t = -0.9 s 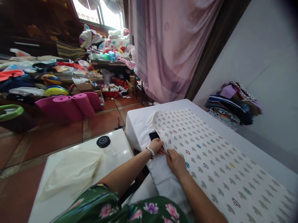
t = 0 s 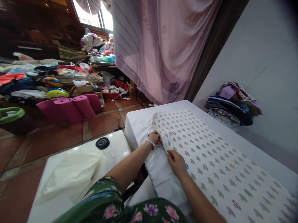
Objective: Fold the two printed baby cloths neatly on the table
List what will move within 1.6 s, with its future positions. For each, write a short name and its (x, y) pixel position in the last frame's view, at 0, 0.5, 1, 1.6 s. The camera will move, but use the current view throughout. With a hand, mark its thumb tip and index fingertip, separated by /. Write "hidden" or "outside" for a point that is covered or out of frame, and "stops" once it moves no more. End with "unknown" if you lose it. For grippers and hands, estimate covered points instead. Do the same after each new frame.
left hand: (160, 134)/(162, 133) (158, 134)/(159, 135) (159, 132)/(159, 134) (157, 125)/(157, 128)

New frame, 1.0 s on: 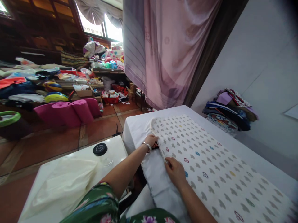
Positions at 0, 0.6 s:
left hand: (158, 137)/(158, 140) (157, 131)/(156, 134)

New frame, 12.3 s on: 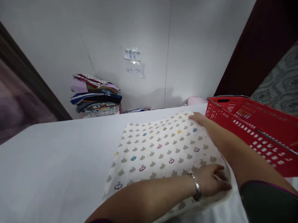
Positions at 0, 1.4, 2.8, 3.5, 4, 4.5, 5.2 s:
white mushroom-print baby cloth: (163, 152) (159, 164) (163, 168) (159, 165) (144, 152) (112, 98) (104, 183)
left hand: (229, 190)/(223, 170) outside/(119, 221) outside/(102, 219) outside/(93, 213) (65, 151)/(75, 147) outside outside
right hand: (187, 118)/(187, 116) (225, 177)/(225, 163) unknown

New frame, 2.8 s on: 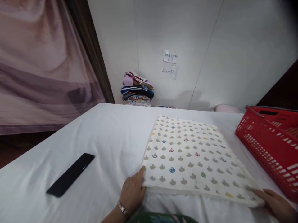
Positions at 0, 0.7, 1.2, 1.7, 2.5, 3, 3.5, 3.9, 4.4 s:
white mushroom-print baby cloth: (189, 155) (187, 149) (180, 134) (167, 91) (146, 148) (145, 156) (147, 153) (146, 150) (147, 147)
left hand: (139, 186)/(145, 168) (139, 174)/(143, 160) (136, 118)/(138, 118) (109, 68)/(113, 67) (82, 194)/(91, 188) unknown

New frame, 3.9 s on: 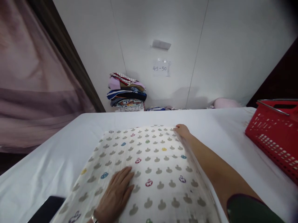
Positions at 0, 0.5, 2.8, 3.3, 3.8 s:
left hand: (131, 187)/(135, 173) (132, 187)/(135, 173) (107, 135)/(111, 132) (104, 135)/(108, 133) (106, 133)/(105, 131)
right hand: (175, 129)/(176, 128) (174, 140)/(171, 140) (176, 127)/(175, 124) (175, 126)/(177, 126) (177, 124)/(178, 125)

